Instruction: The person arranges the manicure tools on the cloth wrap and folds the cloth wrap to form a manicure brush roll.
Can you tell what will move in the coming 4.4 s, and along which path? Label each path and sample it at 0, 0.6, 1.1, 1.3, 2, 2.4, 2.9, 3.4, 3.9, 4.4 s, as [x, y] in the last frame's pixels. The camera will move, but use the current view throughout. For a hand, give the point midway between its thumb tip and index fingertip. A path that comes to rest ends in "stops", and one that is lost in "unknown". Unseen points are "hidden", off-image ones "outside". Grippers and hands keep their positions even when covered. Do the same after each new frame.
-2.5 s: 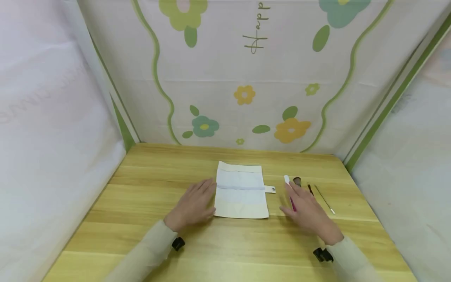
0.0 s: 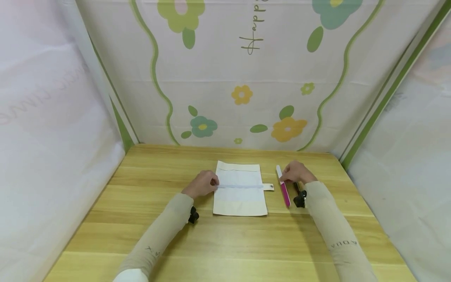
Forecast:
pink and white nail file: [283, 186] [249, 167] [228, 159] [225, 159] [224, 164] [223, 170] [223, 176] [223, 181] [223, 184] [222, 185]
right hand: [283, 182] [249, 162] [228, 152] [226, 153] [224, 160] [224, 165] [224, 170] [224, 175] [224, 178] [229, 170]

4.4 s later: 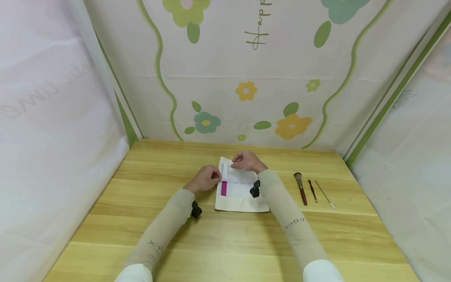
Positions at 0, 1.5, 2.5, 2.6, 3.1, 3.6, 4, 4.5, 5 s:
left hand: [220, 181] [220, 183] [220, 183] [220, 183] [221, 181] [229, 180] [230, 182] stops
right hand: [232, 166] [226, 169] [224, 169] [224, 169] [245, 168] [284, 173] [299, 180] [302, 181] [303, 184]

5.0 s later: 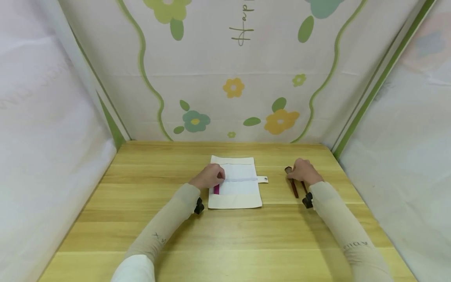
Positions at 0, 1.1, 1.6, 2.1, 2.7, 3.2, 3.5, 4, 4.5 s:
brush with dark red handle: [292, 182] [288, 179] [264, 171] [239, 165] [233, 161] [230, 162] [229, 165] [228, 172] [227, 176]
right hand: [293, 178] [289, 176] [265, 168] [239, 163] [233, 159] [231, 159] [229, 161] [227, 168] [228, 173]

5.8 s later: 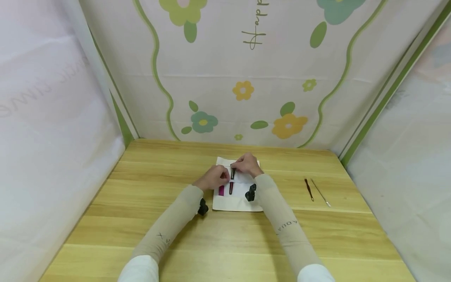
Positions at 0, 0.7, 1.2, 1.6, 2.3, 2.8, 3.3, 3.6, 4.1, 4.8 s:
brush with dark red handle: [233, 179] [232, 185] [233, 189] stops
short dark cuticle tool: [309, 190] [309, 190] [309, 190] [309, 190] [309, 190] [310, 190] [310, 189] [305, 188] [286, 183] [251, 173]
left hand: [228, 182] [228, 181] [229, 181] [233, 181] [235, 183] stops
right hand: [232, 167] [231, 175] [238, 173] [271, 172] [308, 181] [308, 183] [308, 184] [302, 181] [282, 176] [246, 166]

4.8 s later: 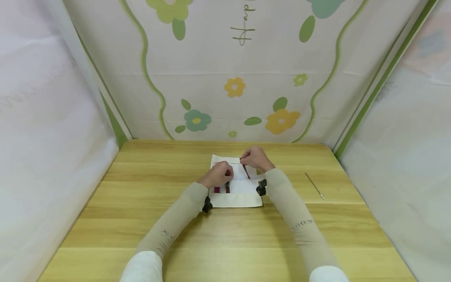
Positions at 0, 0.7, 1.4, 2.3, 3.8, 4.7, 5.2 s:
short dark cuticle tool: [245, 169] [236, 165] [235, 168] [235, 180] [234, 181] [235, 183] [235, 186]
right hand: [241, 162] [234, 158] [235, 162] [235, 173] [234, 169] [235, 174] [260, 169]

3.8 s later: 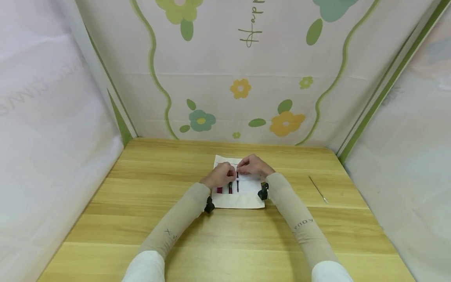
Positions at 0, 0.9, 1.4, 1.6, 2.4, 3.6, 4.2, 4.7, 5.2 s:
thin metal cuticle pusher: [318, 189] [318, 189] [318, 189] [318, 189] [318, 189] [318, 186] [298, 180] [274, 171] [256, 162]
right hand: [237, 170] [238, 174] [263, 170] [281, 171] [314, 180] [315, 182] [295, 174] [270, 165] [255, 156]

